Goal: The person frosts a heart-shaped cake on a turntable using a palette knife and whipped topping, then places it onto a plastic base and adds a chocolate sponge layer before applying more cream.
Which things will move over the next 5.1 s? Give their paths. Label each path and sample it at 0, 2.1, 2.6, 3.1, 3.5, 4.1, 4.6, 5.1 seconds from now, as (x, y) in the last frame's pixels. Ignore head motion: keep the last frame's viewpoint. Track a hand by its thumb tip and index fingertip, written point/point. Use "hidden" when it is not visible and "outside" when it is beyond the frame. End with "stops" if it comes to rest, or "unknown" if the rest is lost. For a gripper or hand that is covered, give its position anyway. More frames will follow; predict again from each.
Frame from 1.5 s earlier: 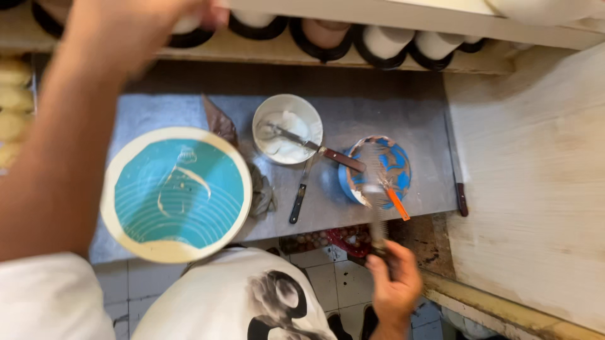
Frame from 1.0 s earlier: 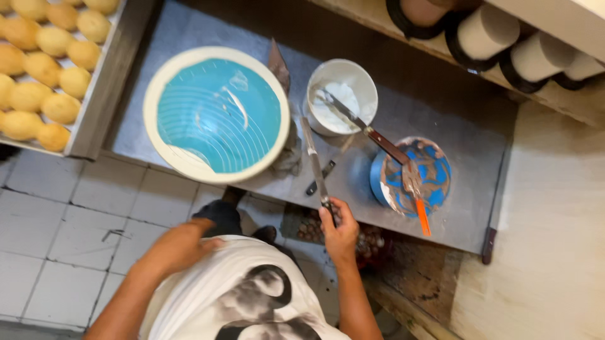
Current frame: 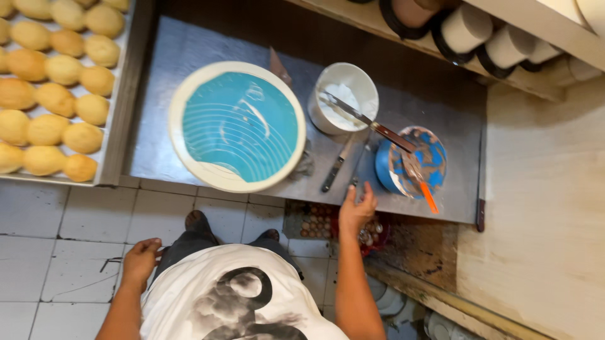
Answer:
right hand: (353, 191)/(366, 186) outside unknown

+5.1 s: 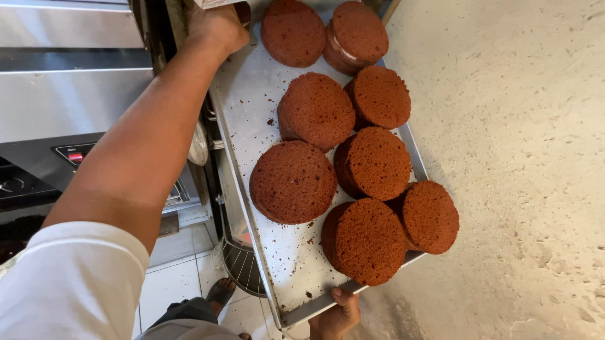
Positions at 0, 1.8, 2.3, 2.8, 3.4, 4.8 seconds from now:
heart-shaped chocolate cake: (240, 13) outside outside hidden hidden hidden
left hand: (247, 33)/(233, 19) outside unknown

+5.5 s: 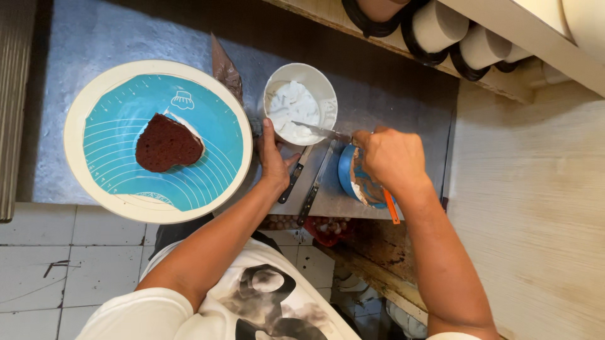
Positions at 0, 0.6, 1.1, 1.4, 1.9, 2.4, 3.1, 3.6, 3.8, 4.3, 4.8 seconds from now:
white tub of whipped cream: (300, 105) (324, 123) (360, 134) (369, 103) (341, 108) (298, 132) (307, 118) stops
palette knife with wooden handle: (336, 135) (342, 168) (406, 172) (360, 192) (358, 199) (347, 188) (261, 168) (233, 177) (210, 178) (212, 183) (233, 185)
left hand: (265, 117)/(271, 129) (313, 133)/(287, 127) (333, 180)/(329, 102) (339, 186)/(316, 89) (305, 156)/(285, 118) (286, 150)/(271, 143) (283, 175)/(271, 153) (222, 235)/(232, 210) (95, 216)/(117, 211) (86, 197)/(97, 195) (120, 215)/(120, 214)
right hand: (372, 150)/(365, 155) (362, 188)/(357, 178) (451, 194)/(427, 185) (381, 228)/(383, 209) (376, 238)/(373, 218) (367, 239)/(369, 216) (290, 219)/(291, 202) (264, 232)/(265, 207) (242, 228)/(232, 209) (242, 224)/(235, 209) (262, 219)/(255, 208)

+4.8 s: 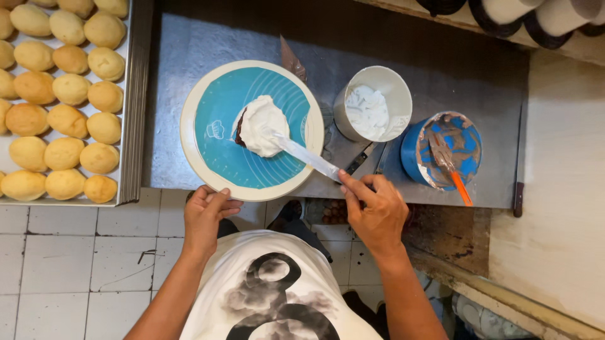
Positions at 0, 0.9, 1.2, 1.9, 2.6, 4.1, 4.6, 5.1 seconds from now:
palette knife with wooden handle: (320, 163) (310, 157) (308, 159) (304, 168) (302, 169) (378, 149) (418, 146) (432, 125)
left hand: (224, 195)/(222, 195) (201, 178)/(200, 179) (210, 184)/(209, 185) (205, 180)/(205, 183) (210, 181)/(211, 186) (388, 113)/(375, 101) (400, 66)/(379, 93) (418, 83)/(386, 88)
right hand: (348, 192)/(343, 181) (332, 194)/(329, 183) (331, 196)/(329, 185) (328, 201)/(327, 190) (324, 201)/(324, 190) (378, 186)/(371, 181) (404, 173)/(396, 167) (433, 155)/(418, 142)

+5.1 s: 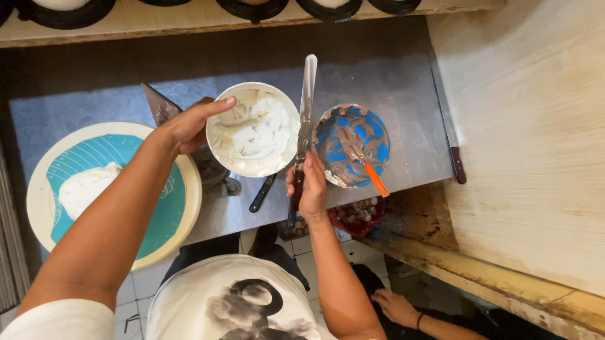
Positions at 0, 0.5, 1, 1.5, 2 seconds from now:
white tub of whipped cream: (252, 129) (253, 125) (248, 103) (225, 91) (216, 86)
palette knife with wooden handle: (304, 130) (300, 121) (286, 128) (311, 161) (327, 181)
left hand: (241, 104)/(238, 110) (213, 104)/(215, 99) (187, 103)/(201, 104) (159, 114)/(179, 100) (168, 115)/(160, 107)
right hand: (311, 163)/(302, 150) (323, 175)/(320, 163) (306, 184)/(312, 165) (326, 221)/(321, 206) (328, 233)/(328, 215)

